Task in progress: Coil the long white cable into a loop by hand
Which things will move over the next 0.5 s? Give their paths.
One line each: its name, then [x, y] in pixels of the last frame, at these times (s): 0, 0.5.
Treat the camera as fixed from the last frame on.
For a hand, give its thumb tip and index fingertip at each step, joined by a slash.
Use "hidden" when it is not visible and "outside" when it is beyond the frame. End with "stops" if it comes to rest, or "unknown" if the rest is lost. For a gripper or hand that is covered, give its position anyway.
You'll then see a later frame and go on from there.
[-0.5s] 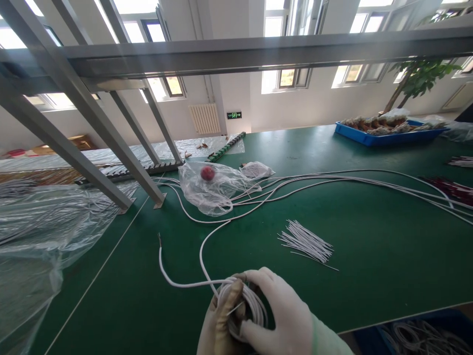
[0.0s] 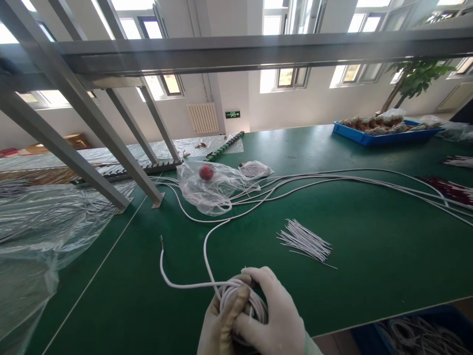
left hand: [246, 288]/[237, 284] [251, 291]/[242, 296]
right hand: [233, 319]/[237, 280] [251, 303]/[244, 283]

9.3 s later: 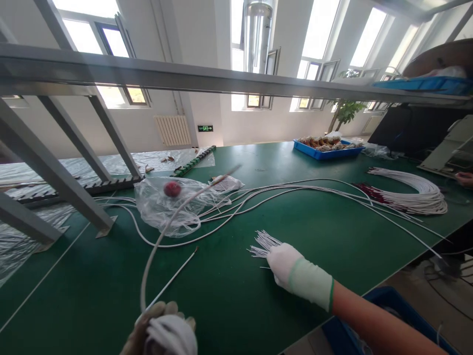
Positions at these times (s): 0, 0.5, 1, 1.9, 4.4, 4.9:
long white cable: hidden [210, 343] [204, 347] [219, 337] hidden hidden
white twist tie: hidden [228, 311] [224, 319] [221, 331] [213, 320] hidden
right hand: [277, 275]/[270, 273] [238, 310]/[232, 315] [233, 313]/[228, 324] [226, 332]/[215, 289] [216, 333]/[212, 317] [219, 333]/[209, 315]

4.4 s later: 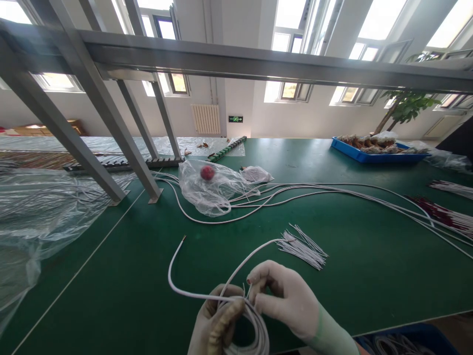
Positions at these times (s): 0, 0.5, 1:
right hand: [250, 305]/[246, 291] [256, 307]/[245, 288] [259, 315]/[263, 317]

